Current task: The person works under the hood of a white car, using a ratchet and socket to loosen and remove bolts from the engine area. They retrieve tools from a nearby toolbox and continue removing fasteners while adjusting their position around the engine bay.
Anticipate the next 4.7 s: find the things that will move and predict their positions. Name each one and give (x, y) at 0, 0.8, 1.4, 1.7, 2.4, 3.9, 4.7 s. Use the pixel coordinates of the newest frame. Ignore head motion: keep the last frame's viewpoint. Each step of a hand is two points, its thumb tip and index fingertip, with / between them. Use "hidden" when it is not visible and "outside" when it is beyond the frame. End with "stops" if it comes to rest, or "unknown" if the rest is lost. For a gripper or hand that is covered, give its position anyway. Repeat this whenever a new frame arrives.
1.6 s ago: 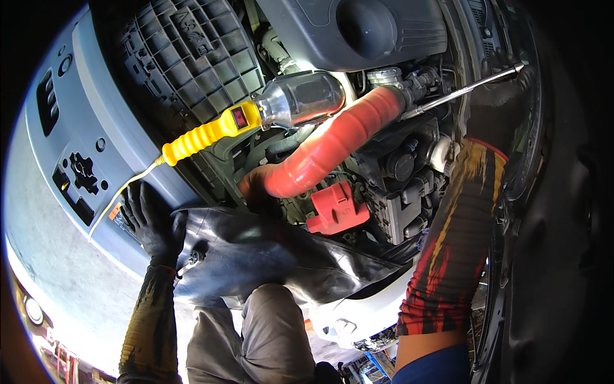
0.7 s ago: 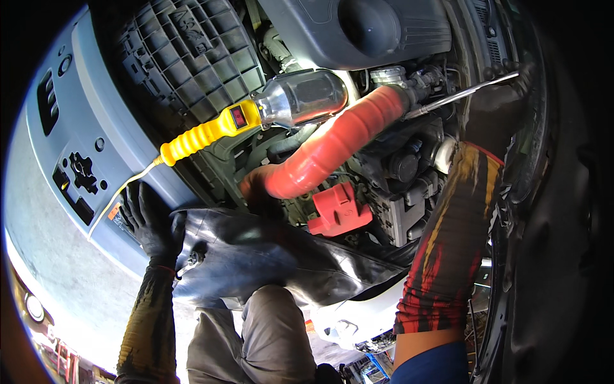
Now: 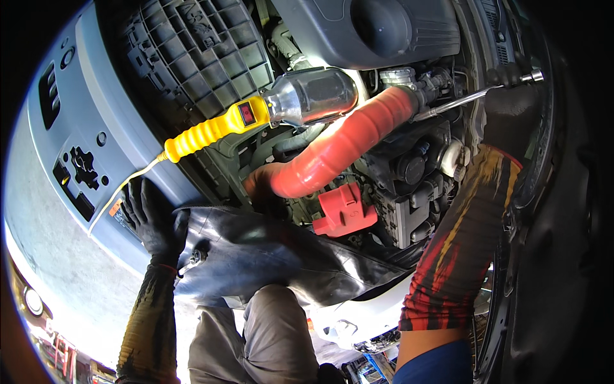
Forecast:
long chrome socket wrench: (475, 96) (475, 97) (478, 93) (492, 98) (265, 258) (234, 263) (234, 263)
right hand: (535, 65)/(515, 54) (541, 81)/(522, 65) (534, 73)/(520, 64) (555, 80)/(542, 73) (362, 221)/(325, 224) (424, 110)/(428, 110) (413, 120)/(423, 110)

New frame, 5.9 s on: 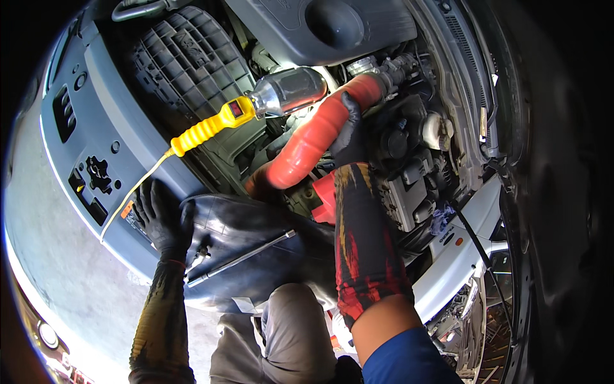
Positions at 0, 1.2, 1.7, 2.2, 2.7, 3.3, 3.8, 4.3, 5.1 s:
right hand: (350, 96)/(333, 97) (326, 89)/(333, 102) (349, 98)/(329, 98) (350, 108)/(334, 110) (346, 103)/(330, 104) (387, 88)/(395, 80) (257, 212)/(265, 204) (260, 199)/(259, 190) (257, 198)/(254, 186)

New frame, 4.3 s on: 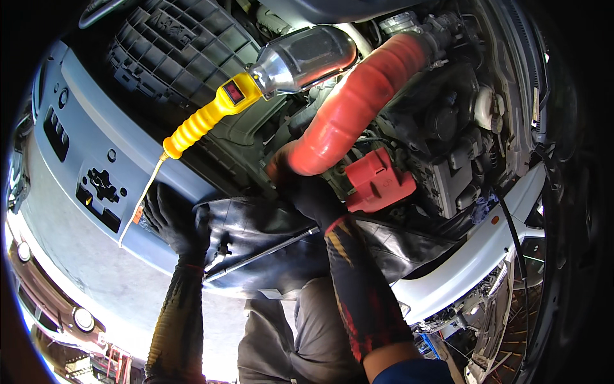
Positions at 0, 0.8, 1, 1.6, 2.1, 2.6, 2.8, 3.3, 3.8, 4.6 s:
long chrome socket wrench: (263, 254) (263, 254) (263, 254) (258, 257) (265, 264) (315, 273) (376, 290) (327, 285) (304, 272) (307, 264)
red ribbed intake hose: (350, 109) (351, 115) (350, 116) (340, 117) stops
black fender cover: (302, 254) (302, 254) (302, 254) (302, 254) (302, 254) (302, 254) (302, 254) (301, 261) (290, 264) (296, 260)
right hand: (285, 183)/(284, 172) (282, 181)/(278, 166) (284, 185)/(279, 172) (304, 244)/(297, 225) (315, 256)/(310, 235) (393, 266)/(351, 268) (490, 316)/(445, 319) (410, 283)/(372, 279) (343, 319)/(329, 301) (351, 301)/(331, 288)

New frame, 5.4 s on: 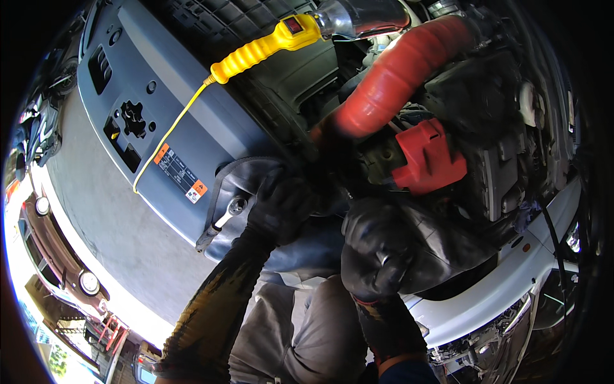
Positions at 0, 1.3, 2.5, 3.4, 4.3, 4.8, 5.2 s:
long chrome socket wrench: (347, 195) (325, 223) (333, 205) (321, 218) (263, 169) (271, 184) (267, 229)
black fender cover: (326, 235) (333, 237) (337, 235) (343, 238) (341, 232) stops
left hand: (304, 212)/(311, 197) (315, 220)/(320, 197) (309, 214)/(317, 199) (313, 216)/(319, 196) (317, 212)/(320, 193) (330, 248)/(332, 226) (258, 242)/(250, 223)
right hand: (383, 259)/(362, 245) (365, 267)/(362, 246) (424, 263)/(401, 270) (400, 272)/(394, 287) (510, 160)/(481, 214) (396, 51)/(374, 97) (326, 174)/(322, 171)

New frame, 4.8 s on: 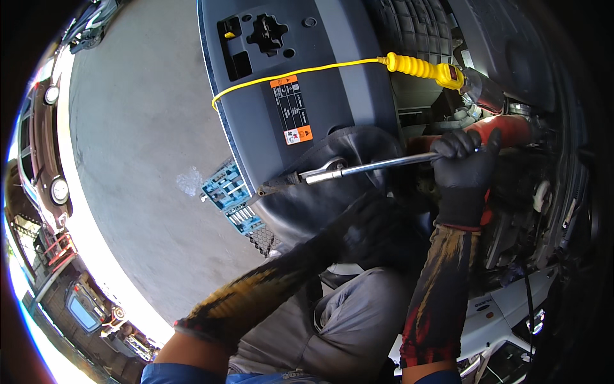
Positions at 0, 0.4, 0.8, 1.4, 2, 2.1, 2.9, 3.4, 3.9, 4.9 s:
long chrome socket wrench: (393, 163) (361, 197) (359, 191) stops
red ribbed intake hose: (489, 130) (489, 130) (489, 130) (472, 132) (473, 135) (474, 137) (470, 134) (473, 142) (466, 134) (460, 122)
left hand: (382, 240)/(395, 221) (315, 211)/(323, 190) (337, 161)/(334, 137) (360, 109)/(343, 105) (361, 109)/(346, 105) (361, 109)/(346, 105) (360, 111)/(346, 109) (364, 113)/(350, 107) (359, 108)/(345, 106) (345, 103)/(331, 99)
right hand: (497, 129)/(478, 147) (410, 179)/(406, 176) (476, 188)/(474, 186) (485, 111)/(473, 118) (493, 122)/(478, 114) (497, 128)/(481, 117) (492, 128)/(477, 120) (493, 138)/(479, 130) (494, 132)/(482, 122) (530, 134)/(531, 137)

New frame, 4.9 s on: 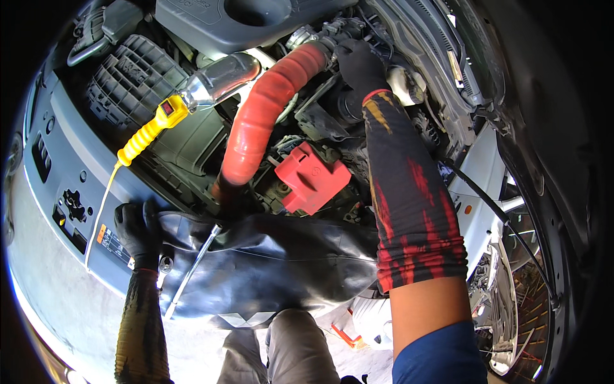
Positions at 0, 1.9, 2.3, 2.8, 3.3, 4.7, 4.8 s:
red ribbed intake hose: (257, 111) (241, 111) (263, 85) (239, 111) (244, 116) (256, 113) (255, 113)
left hand: (148, 203)/(139, 209) (312, 80)/(298, 62) (300, 99)/(278, 73) (266, 99)/(249, 106) (280, 99)/(259, 105) (284, 123)/(255, 120) (283, 126)/(257, 123)
right hand: (334, 47)/(343, 47) (398, 234)/(416, 217) (399, 231)/(413, 214) (398, 218)/(417, 207) stops

